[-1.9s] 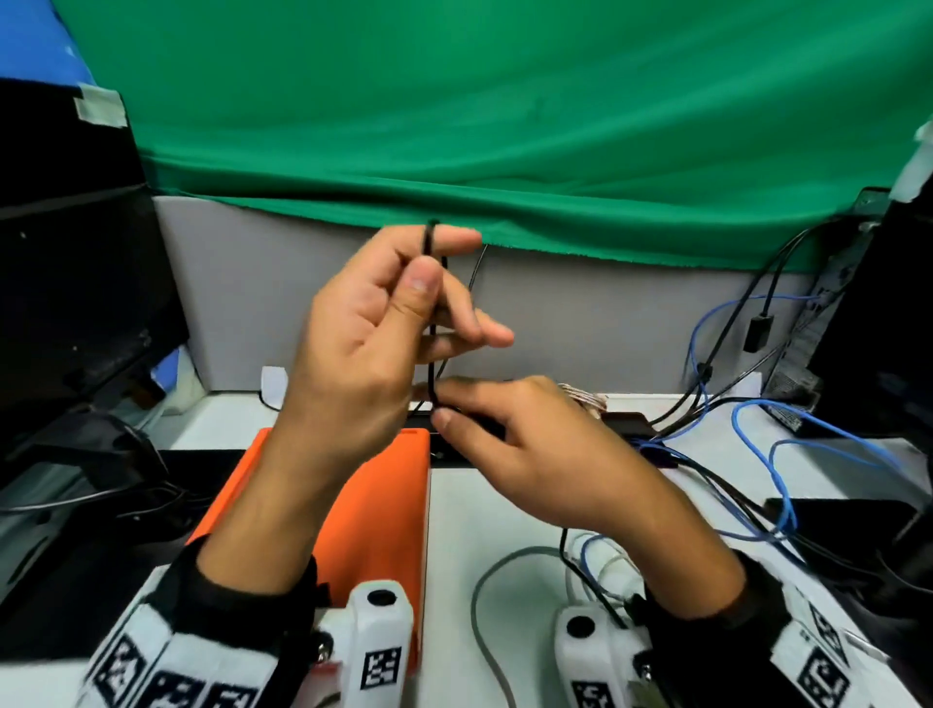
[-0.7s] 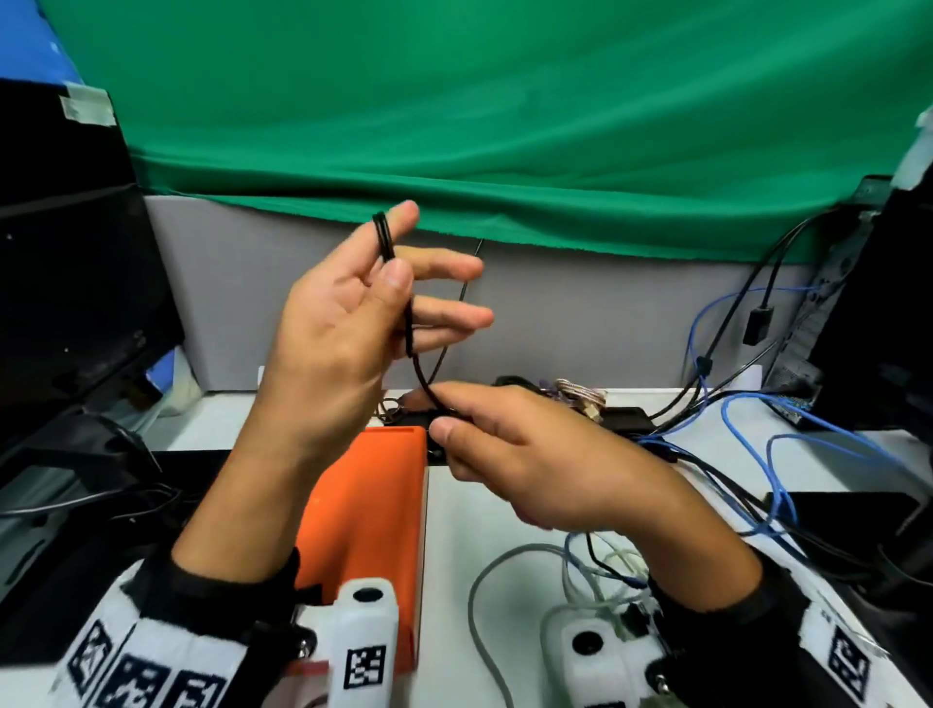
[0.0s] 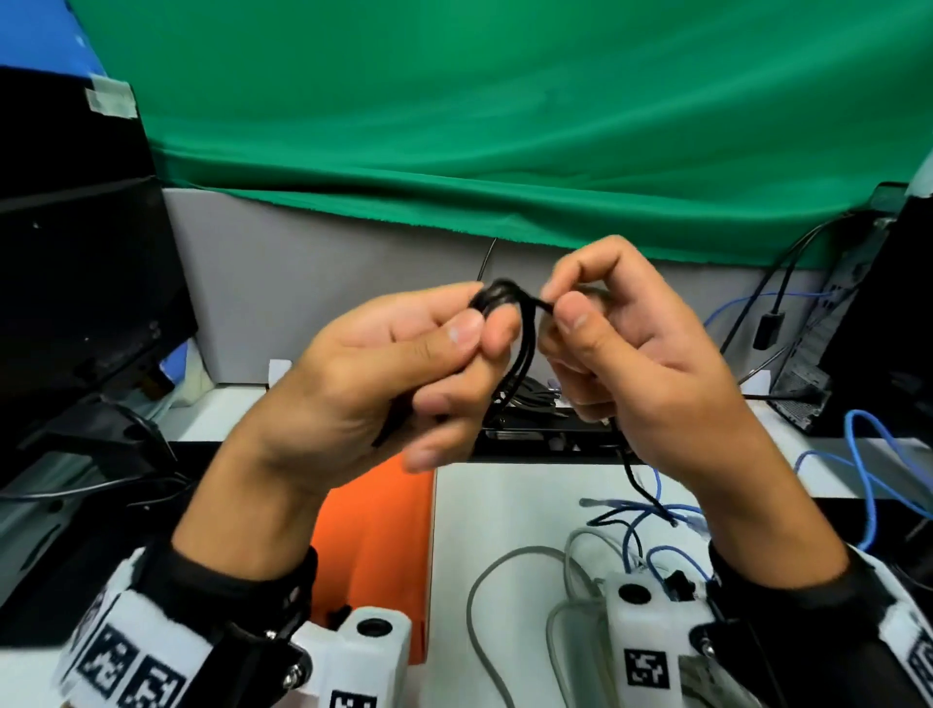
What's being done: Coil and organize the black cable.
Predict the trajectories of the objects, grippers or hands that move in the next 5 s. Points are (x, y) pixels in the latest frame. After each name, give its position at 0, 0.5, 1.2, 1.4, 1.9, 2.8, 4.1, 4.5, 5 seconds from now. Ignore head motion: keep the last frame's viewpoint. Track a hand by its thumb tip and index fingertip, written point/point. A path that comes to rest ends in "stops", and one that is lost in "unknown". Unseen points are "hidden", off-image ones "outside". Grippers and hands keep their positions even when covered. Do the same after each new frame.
black cable: (513, 333) (444, 296) (471, 309) (445, 309) (521, 361) (514, 329) (524, 324) (486, 332) (520, 363)
left hand: (494, 333)/(501, 354) (450, 279)/(468, 300) (441, 257)/(516, 243) (444, 257)/(486, 269) (519, 342)/(526, 403) (498, 287)/(512, 325) (539, 342)/(489, 310) (485, 316)/(469, 321) (515, 303)/(506, 343)
right hand: (550, 306)/(556, 313) (458, 419)/(486, 446) (499, 333)/(495, 366) (449, 391)/(472, 426) (568, 295)/(550, 322) (549, 267)/(525, 337) (554, 291)/(544, 319) (509, 317)/(498, 331) (539, 319)/(538, 353)

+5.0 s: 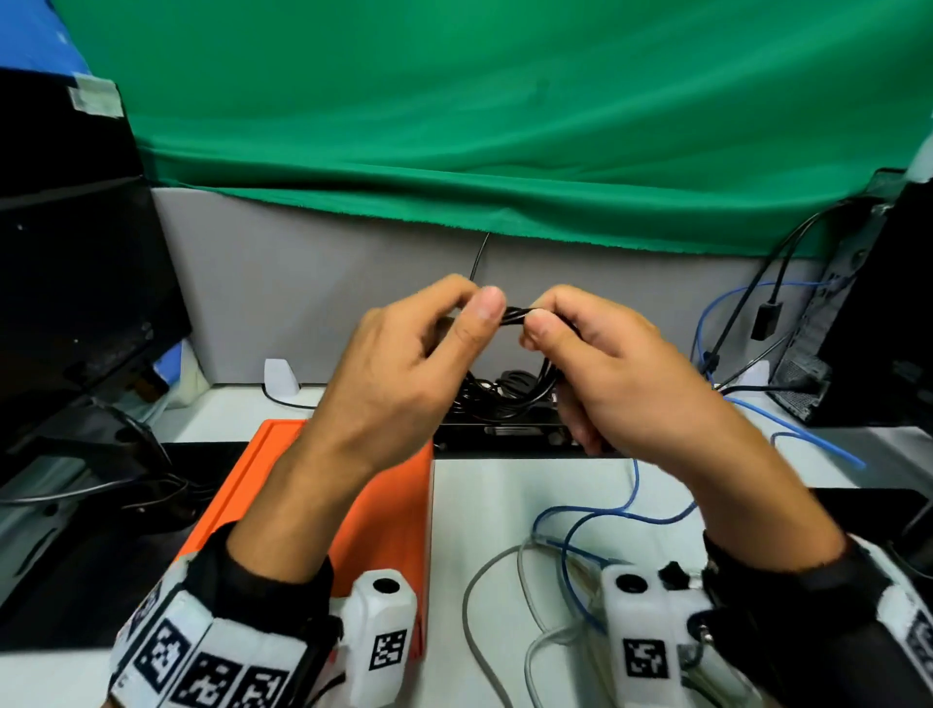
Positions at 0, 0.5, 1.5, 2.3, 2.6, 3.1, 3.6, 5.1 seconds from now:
black cable: (510, 358) (517, 328) (520, 301) (524, 319) (519, 347) (519, 324) (509, 324) (498, 330)
left hand: (502, 297)/(495, 338) (480, 309)/(492, 311) (482, 289)/(486, 292) (498, 310)/(476, 326) (519, 385)/(487, 399) (513, 347)/(493, 370) (495, 347)/(454, 363) (472, 331)/(474, 331)
right hand: (529, 313)/(529, 348) (570, 319)/(514, 318) (554, 281)/(511, 292) (613, 323)/(566, 315) (585, 310)/(557, 329) (567, 300)/(546, 314) (532, 321)/(536, 330) (539, 326)/(512, 330)

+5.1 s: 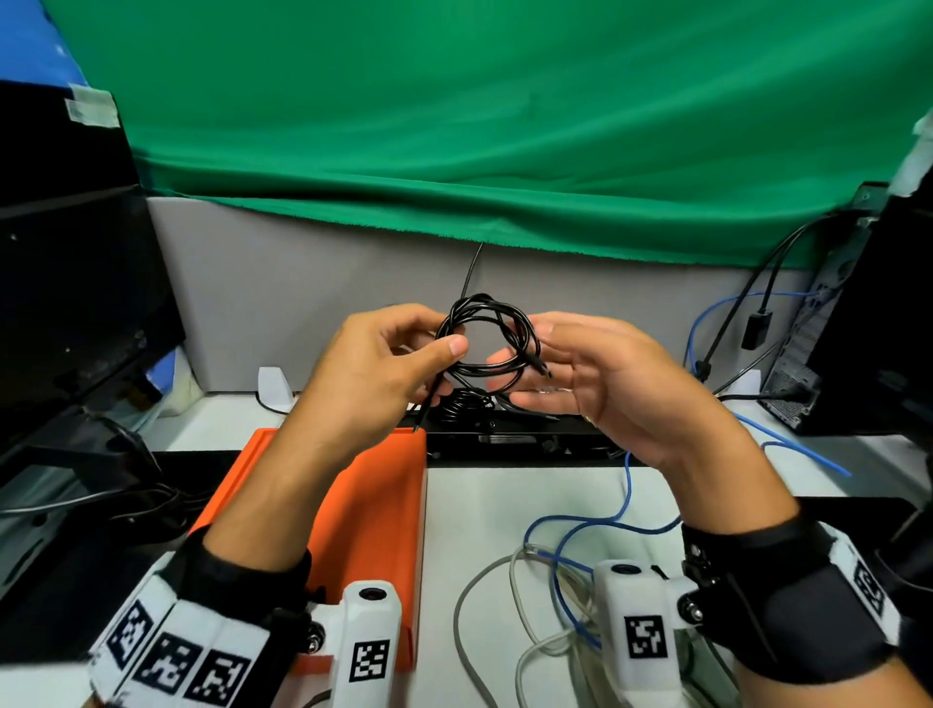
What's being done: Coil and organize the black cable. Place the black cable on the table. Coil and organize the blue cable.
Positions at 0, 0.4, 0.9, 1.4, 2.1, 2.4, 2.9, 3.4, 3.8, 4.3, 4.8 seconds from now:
black cable: (487, 342) (490, 359) (563, 365) (554, 386) stops
blue ethernet cable: (595, 524) (595, 524) (595, 524) (595, 524) (615, 635) (615, 626) (666, 545) (622, 487) (547, 301) (588, 416) (482, 321)
left hand: (464, 341)/(466, 340) (462, 330)/(463, 328) (505, 421)/(502, 432) (497, 420)/(496, 431) (532, 457)/(522, 465) (520, 467)/(512, 473) (555, 372)/(552, 403) (480, 292)/(490, 302) (378, 233)/(451, 227) (497, 356)/(495, 424) (392, 259)/(458, 239)
right hand: (530, 337)/(504, 340) (531, 365)/(517, 359) (600, 367)/(582, 367) (591, 376)/(590, 380) (572, 593)/(603, 580) (610, 535)/(647, 548) (651, 281)/(565, 383) (557, 366)/(544, 406) (534, 337)/(527, 354) (528, 382)/(520, 394) (479, 367)/(449, 347)

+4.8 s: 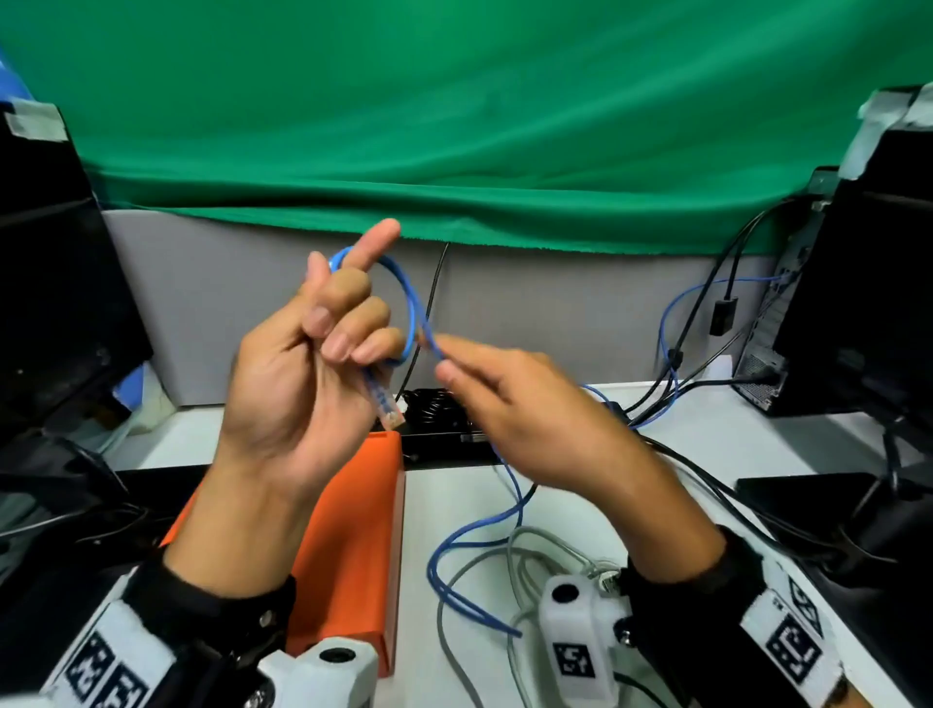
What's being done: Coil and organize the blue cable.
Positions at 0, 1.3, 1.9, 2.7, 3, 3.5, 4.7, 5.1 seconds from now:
blue ethernet cable: (413, 321) (415, 406) (253, 293) (341, 295) (372, 322) (365, 289) (408, 399) (415, 381)
left hand: (340, 262)/(407, 239) (449, 382)/(431, 432) (243, 220)/(301, 214) (330, 256)/(384, 239) (412, 330)/(435, 327) (340, 250)/(378, 248) (440, 342)/(414, 396) (427, 296)/(413, 350)
right hand: (437, 367)/(407, 349) (485, 371)/(485, 396) (368, 431)/(350, 456) (414, 371)/(430, 406) (452, 392)/(462, 412) (454, 352)/(454, 374) (518, 268)/(508, 204) (428, 287)/(440, 347)

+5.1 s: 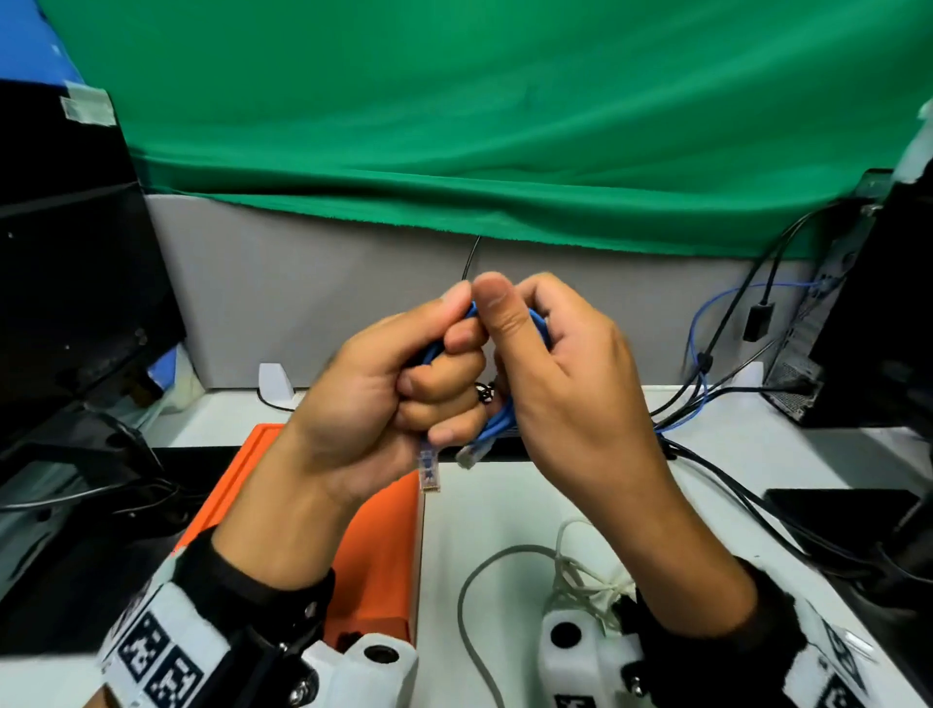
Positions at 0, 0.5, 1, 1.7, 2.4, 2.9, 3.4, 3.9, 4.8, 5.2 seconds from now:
blue ethernet cable: (488, 368) (492, 326) (502, 329) (523, 322) (498, 343) (500, 363) (514, 349) (507, 353) (536, 349) (500, 359)
left hand: (474, 286)/(460, 340) (455, 269)/(467, 322) (463, 267)/(473, 322) (423, 316)/(441, 330) (503, 326)/(477, 301) (430, 308)/(435, 316) (469, 319)/(486, 309) (524, 387)/(533, 360) (511, 328)/(517, 291) (491, 308)/(511, 321)
right hand: (479, 278)/(481, 339) (511, 269)/(458, 314) (500, 287)/(479, 339) (548, 268)/(538, 318) (511, 292)/(511, 340) (508, 309)/(532, 356) (527, 291)/(545, 339) (522, 303)/(531, 336) (546, 299)/(555, 342) (509, 311)/(516, 359)

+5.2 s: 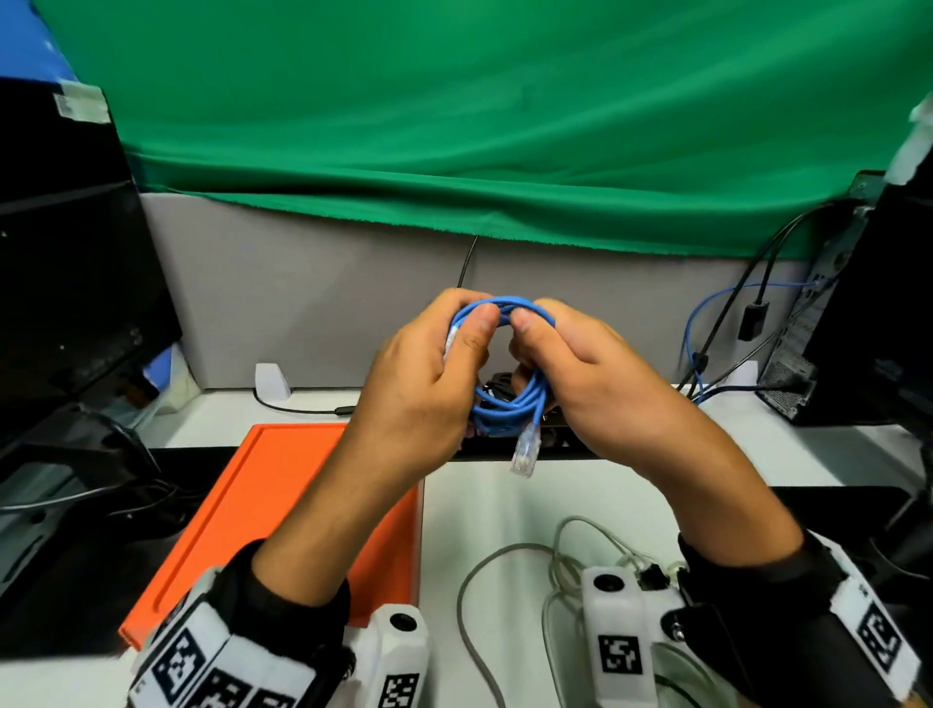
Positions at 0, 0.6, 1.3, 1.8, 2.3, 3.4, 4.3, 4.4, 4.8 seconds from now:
blue ethernet cable: (500, 359) (470, 331) (474, 311) (435, 307) (458, 330) (460, 357) (443, 342) (445, 350) (444, 373)
left hand: (490, 308)/(511, 321) (438, 274)/(453, 303) (439, 277)/(445, 291) (403, 255)/(417, 281) (436, 320)/(447, 282) (435, 344)/(454, 337) (437, 331)/(450, 290) (433, 325)/(450, 296) (421, 343)/(449, 332)
right hand: (509, 311)/(515, 359) (530, 343)/(521, 356) (537, 271)/(463, 312) (524, 328)/(487, 294) (527, 332)/(492, 329) (497, 370)/(470, 361) (484, 348)/(464, 326) (483, 352)/(464, 333) (471, 367)/(446, 350)

